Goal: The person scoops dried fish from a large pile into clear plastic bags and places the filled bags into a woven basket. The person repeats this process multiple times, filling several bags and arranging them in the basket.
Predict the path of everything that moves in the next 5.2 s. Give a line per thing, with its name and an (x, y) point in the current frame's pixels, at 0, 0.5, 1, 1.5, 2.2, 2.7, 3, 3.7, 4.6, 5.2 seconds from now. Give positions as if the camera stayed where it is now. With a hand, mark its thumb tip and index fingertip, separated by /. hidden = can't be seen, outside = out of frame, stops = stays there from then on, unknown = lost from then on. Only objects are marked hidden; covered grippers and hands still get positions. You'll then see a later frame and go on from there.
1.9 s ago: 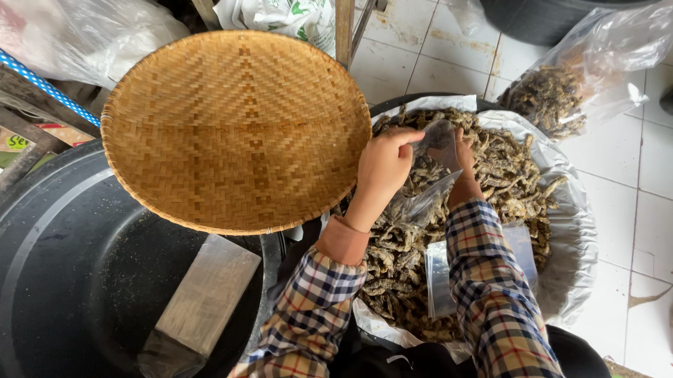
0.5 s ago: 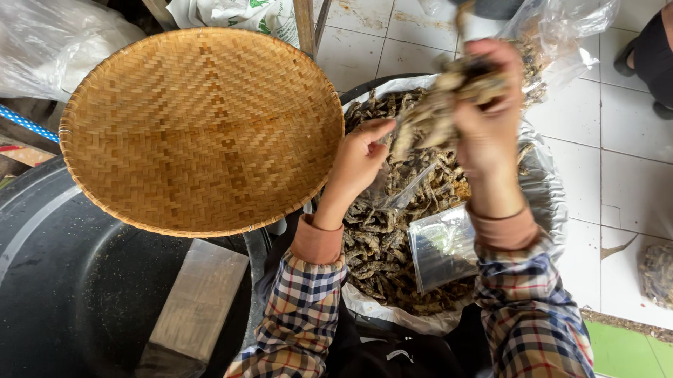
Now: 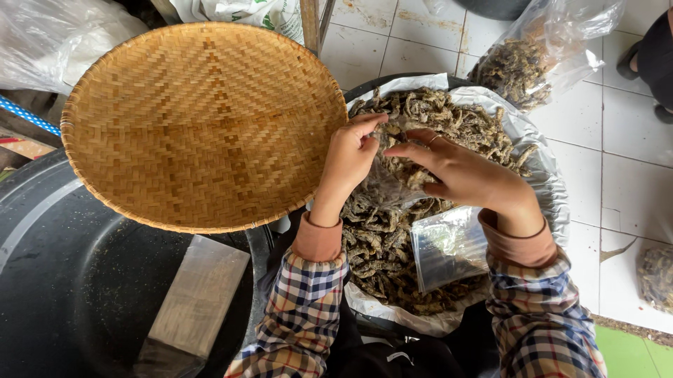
clear plastic bag: (394, 168) (395, 158) (398, 158) (399, 161) (382, 160) (377, 158) (387, 163) (396, 165) stops
handful of dried fish: hidden hidden hidden hidden hidden (412, 186) (457, 154) (410, 160) hidden hidden
left hand: (374, 138)/(386, 116) (365, 137)/(380, 134) (350, 139)/(375, 138) (351, 142)/(373, 138) (345, 137)/(371, 131) (348, 132)/(370, 122) (366, 137)/(387, 125) (379, 137)/(398, 126) (367, 148)/(385, 132) (373, 145)/(384, 139)
right hand: (420, 185)/(389, 150) (423, 155)/(420, 137) (443, 158)/(442, 163) (449, 164)/(445, 173) (400, 195)/(418, 168) (405, 202)/(414, 182) (447, 163)/(465, 143) (424, 174)/(417, 156) (432, 146)/(450, 130) (454, 139)/(455, 134)

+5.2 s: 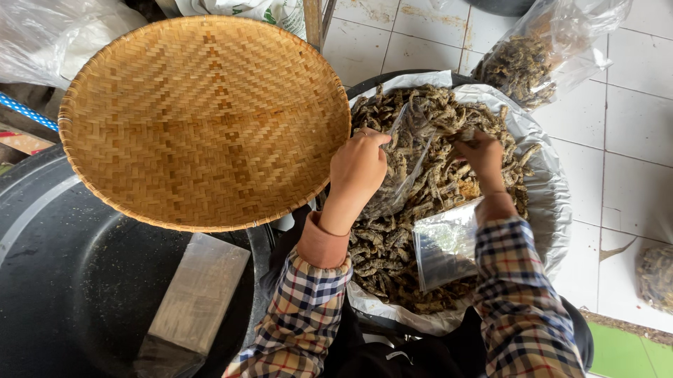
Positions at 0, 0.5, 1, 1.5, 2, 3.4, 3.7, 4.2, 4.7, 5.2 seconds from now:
clear plastic bag: (397, 163) (399, 170) (403, 183) (392, 185) (398, 177) (395, 193) (395, 192) (392, 197) (401, 182) (406, 181)
handful of dried fish: (466, 136) (462, 110) (426, 162) hidden hidden hidden hidden hidden hidden hidden
left hand: (377, 147)/(387, 141) (380, 162)/(390, 138) (393, 172)/(412, 150) (383, 156)/(389, 151) (373, 182)/(384, 185) (381, 163)/(381, 151) (387, 153)/(385, 134) (379, 166)/(379, 150) (376, 159)/(382, 157) (381, 159)/(386, 153)
right hand: (457, 140)/(458, 135) (482, 111)/(485, 87) (427, 179)/(423, 141) (408, 176)/(398, 164) (358, 139)/(344, 118) (401, 173)/(400, 176) (388, 175)/(393, 166) (399, 199)/(402, 200) (422, 180)/(411, 170) (459, 149)/(461, 146)

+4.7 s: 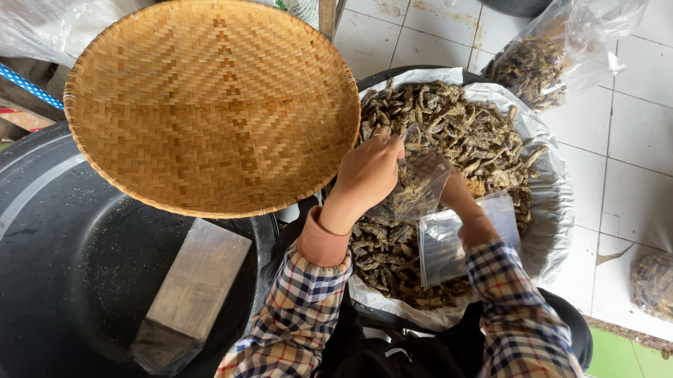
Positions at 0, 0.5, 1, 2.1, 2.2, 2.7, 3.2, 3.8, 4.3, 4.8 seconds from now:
clear plastic bag: (413, 181) (418, 180) (410, 190) (419, 184) (418, 185) (417, 183) (402, 185) (404, 183) (402, 188) (417, 181)
piece of dried fish: hidden (481, 147) (417, 157) hidden hidden hidden hidden hidden hidden hidden
piece of dried fish: hidden hidden hidden hidden hidden hidden (471, 153) (412, 168) hidden hidden
left hand: (389, 155)/(395, 153) (394, 156)/(399, 150) (398, 169)/(410, 157) (395, 158)/(406, 154) (394, 157)/(406, 154) (390, 160)/(404, 153) (389, 161)/(401, 156) (386, 161)/(401, 150) (388, 158)/(404, 151) (392, 159)/(406, 153)
right hand: (429, 179)/(418, 168) (471, 149)/(474, 146) (434, 166)/(435, 164) (454, 176)/(448, 175) (437, 197)/(432, 194) (432, 191)/(430, 192) (483, 150)/(505, 117) (410, 175)/(420, 164) (423, 184)/(424, 185) (453, 179)/(457, 177)

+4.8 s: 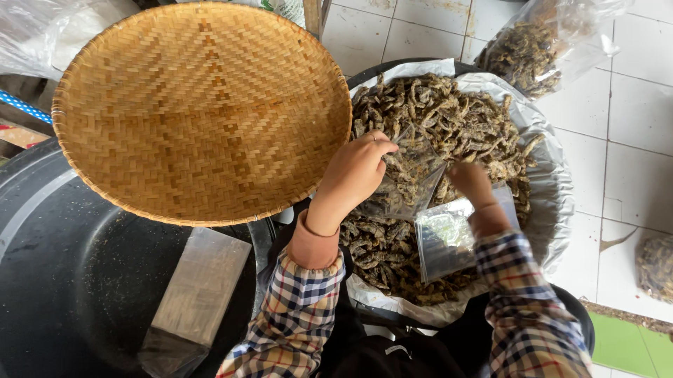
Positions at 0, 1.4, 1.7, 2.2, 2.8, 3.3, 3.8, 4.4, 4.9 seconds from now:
clear plastic bag: (405, 176) (401, 178) (404, 177) (404, 177) (389, 173) (384, 170) (304, 118) (199, 184) (219, 180)
left hand: (378, 157)/(392, 149) (377, 159)/(388, 154) (378, 156)/(391, 151) (379, 156)/(392, 150) (364, 150)/(379, 139) (351, 144)/(368, 136) (199, 40)/(218, 12) (108, 185)/(113, 164) (173, 196)/(168, 186)
right hand: (446, 172)/(450, 170) (439, 157)/(438, 149) (483, 123)/(475, 122) (451, 152)/(451, 156) (477, 142)/(481, 138) (423, 188)/(423, 185) (355, 47)/(341, 67) (206, 264)/(206, 261) (215, 284)/(193, 281)

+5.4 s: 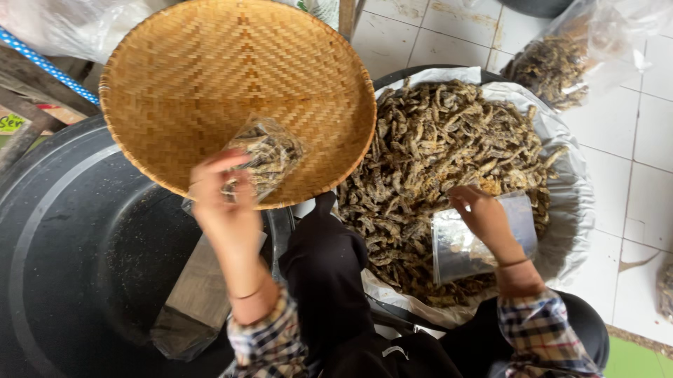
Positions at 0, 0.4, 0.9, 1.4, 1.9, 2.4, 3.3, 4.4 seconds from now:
clear plastic bag: (484, 237) (484, 237) (495, 228) (499, 219) (517, 199) (485, 197) (475, 218) (483, 160)
left hand: (243, 175)/(243, 160) (471, 170)/(475, 172) (438, 214)/(436, 213) (483, 169)/(484, 176) (502, 182)/(508, 178) (509, 187)/(502, 189) (508, 204)/(501, 207) (470, 141)/(462, 147)
right hand: (450, 197)/(448, 191) (442, 235)/(477, 210) (444, 231)/(463, 204) (490, 247)/(487, 240) (574, 192)/(588, 182) (503, 200)/(507, 186) (521, 201)/(517, 197) (543, 129)/(539, 126)

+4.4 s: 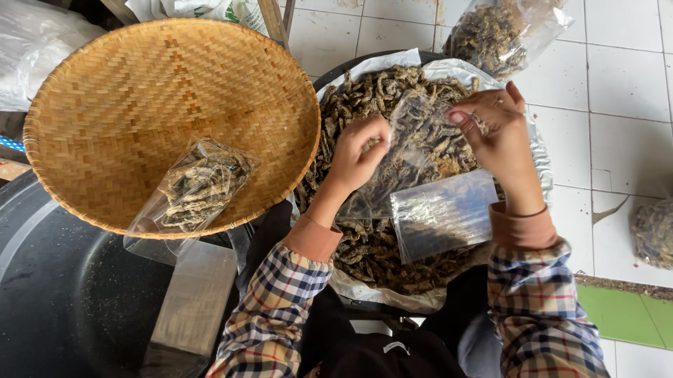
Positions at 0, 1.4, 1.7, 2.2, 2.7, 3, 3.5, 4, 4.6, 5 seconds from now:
clear plastic bag: (405, 152) (358, 140) (356, 136) (353, 133) (347, 131) (347, 129) (338, 130) (362, 138) (425, 99) (388, 75)
left hand: (387, 135)/(382, 142) (400, 126)/(401, 130) (401, 129)/(403, 127) (401, 130)/(402, 127) (401, 129)/(404, 127) (401, 127)/(405, 126) (409, 134)/(404, 140) (434, 173)/(427, 175) (444, 176)/(475, 176) (406, 118)/(412, 104)
right hand: (450, 113)/(447, 112) (412, 135)/(404, 126) (412, 136)/(404, 123) (412, 136)/(405, 124) (413, 136)/(407, 122) (413, 136)/(406, 122) (420, 125)/(425, 115) (396, 150)/(381, 124) (380, 73)/(421, 32) (366, 84)/(395, 37)

